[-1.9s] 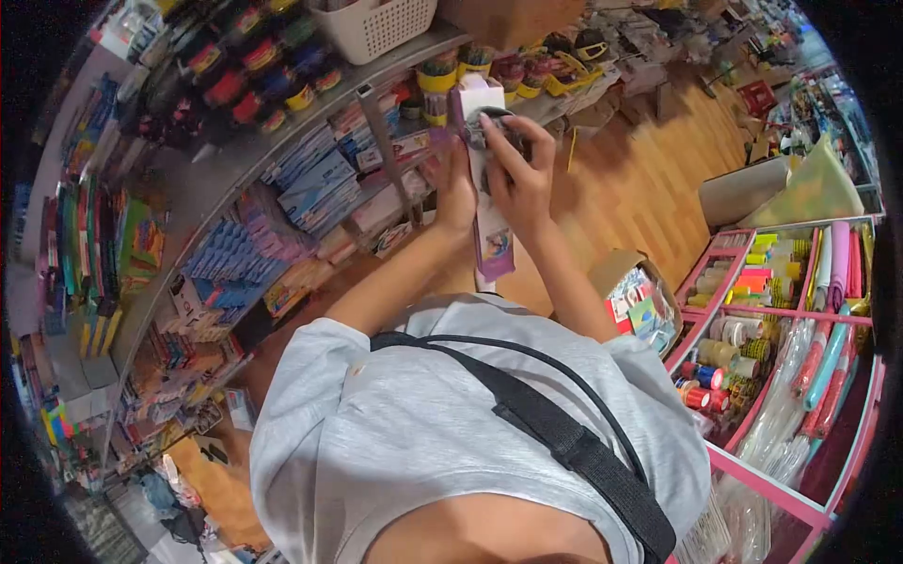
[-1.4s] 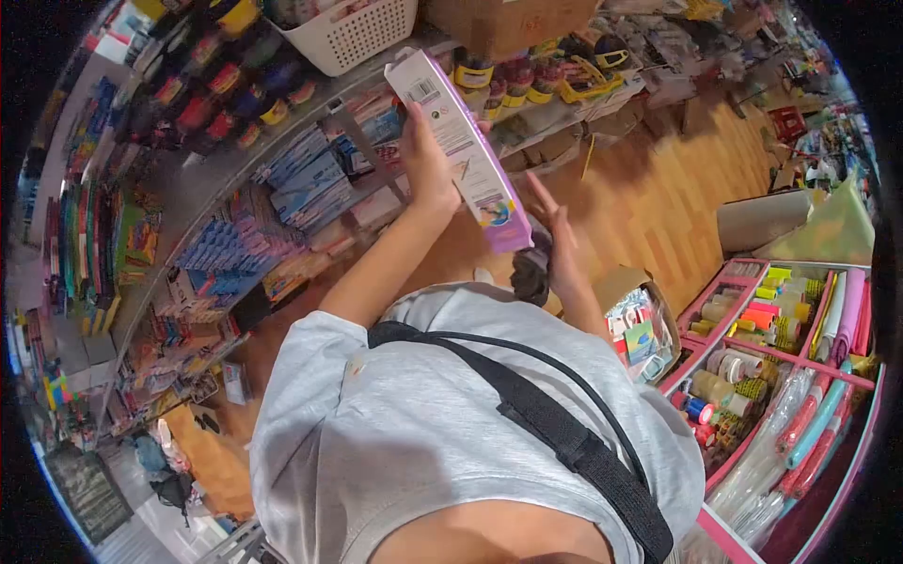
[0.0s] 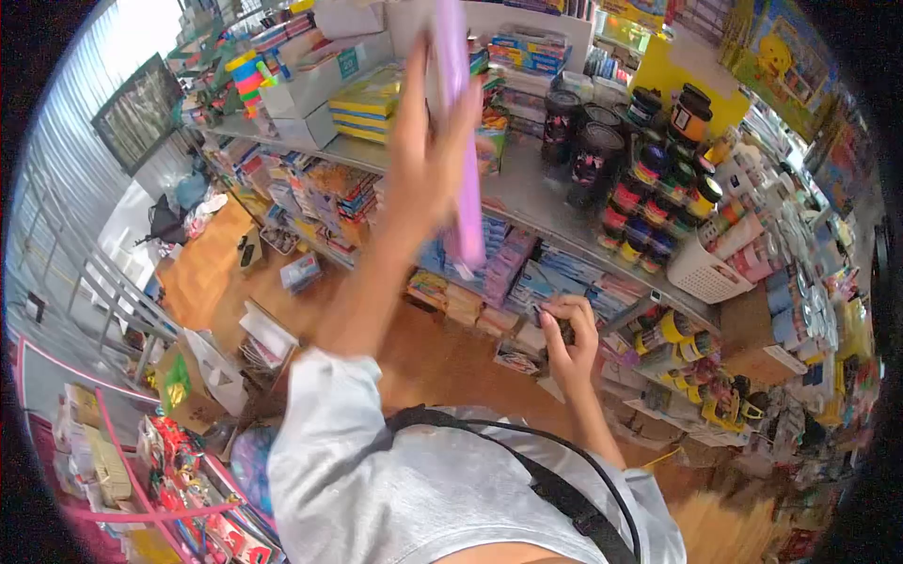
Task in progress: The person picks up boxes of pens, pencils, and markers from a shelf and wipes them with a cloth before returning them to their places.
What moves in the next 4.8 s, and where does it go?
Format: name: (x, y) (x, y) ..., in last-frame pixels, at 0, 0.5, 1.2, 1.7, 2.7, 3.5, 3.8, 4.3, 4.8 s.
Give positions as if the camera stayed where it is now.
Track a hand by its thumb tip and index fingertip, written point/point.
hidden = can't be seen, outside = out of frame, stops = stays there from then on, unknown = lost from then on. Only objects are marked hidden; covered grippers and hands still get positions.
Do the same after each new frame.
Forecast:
purple and white pencil box: (456, 130) (449, 56) hidden hidden hidden hidden hidden hidden hidden
purple and white pencil box: hidden hidden (624, 344) (632, 375) (618, 414) (604, 415) (623, 342) (608, 370) (622, 384)
dark grey cloth: (553, 324) (582, 366) (600, 452) (657, 456) (631, 395) (672, 374) (575, 410) (632, 396) (652, 366)
left hand: (474, 97)/(434, 57) (492, 2)/outside (623, 375)/(622, 361) (625, 374)/(639, 366) (624, 400)/(637, 399) (626, 391)/(644, 381) (622, 337)/(630, 310) (616, 335)/(637, 355) (620, 371)/(630, 366)
right hand: (546, 317)/(550, 310) (605, 344)/(603, 343) (628, 444)/(626, 437) (681, 446)/(677, 438) (609, 411)/(627, 396) (664, 383)/(683, 373) (592, 397)/(607, 384) (626, 405)/(650, 393) (642, 379)/(671, 363)

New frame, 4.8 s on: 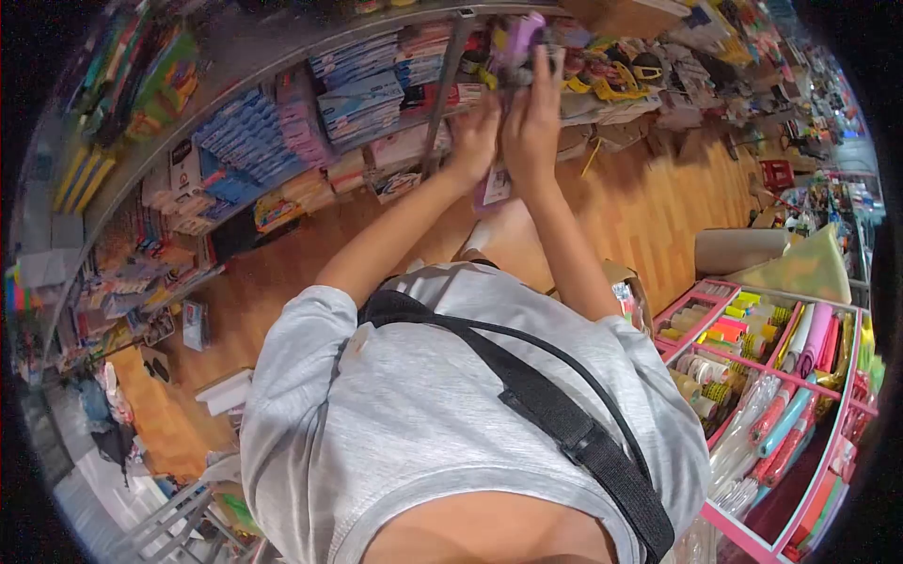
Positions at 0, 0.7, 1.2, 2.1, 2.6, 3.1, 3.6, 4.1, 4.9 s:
purple and white pencil box: (508, 110) (210, 28) hidden hidden hidden hidden hidden hidden hidden
red and black pencil box: (462, 94) (462, 94) (462, 94) (462, 94) (471, 101) (561, 97) (534, 110) (403, 72) (341, 122)
dark grey cloth: (525, 68) (488, 127) (508, 148) (594, 128) (618, 136) (607, 95) (546, 67) (420, 133) (330, 145)
left hand: (495, 98)/(499, 90) (222, 21)/(219, 30) unknown
right hand: (526, 87)/(544, 50) (501, 102)/(487, 99) (530, 131)/(515, 130) (608, 114)/(597, 114) (628, 123)/(619, 123) (613, 101)/(607, 90) (556, 92)/(563, 58) (432, 160)/(423, 114) (375, 138)/(331, 112)

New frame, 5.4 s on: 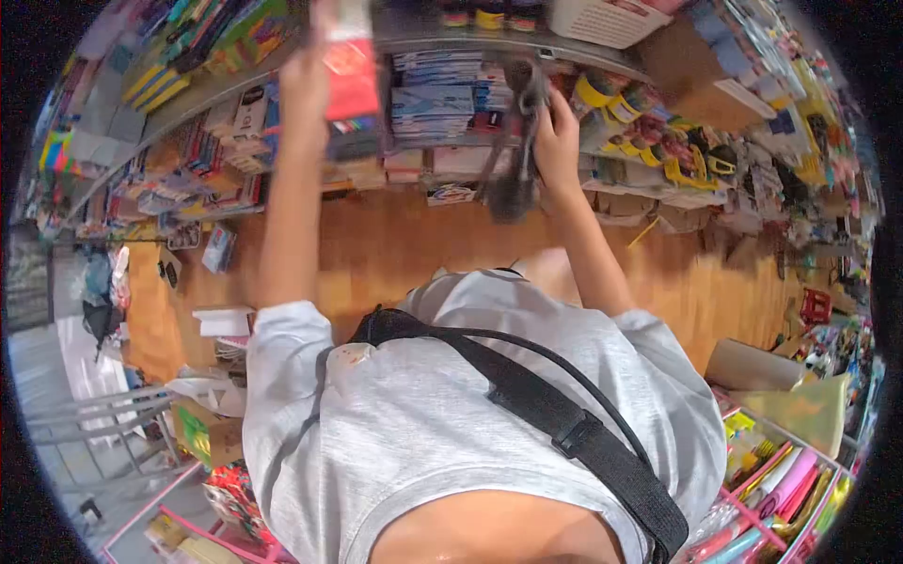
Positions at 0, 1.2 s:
dark grey cloth: (515, 138) (655, 217)
left hand: (318, 38)/(335, 58) (533, 135)/(532, 129)
right hand: (539, 103)/(536, 86) (667, 204)/(661, 198)

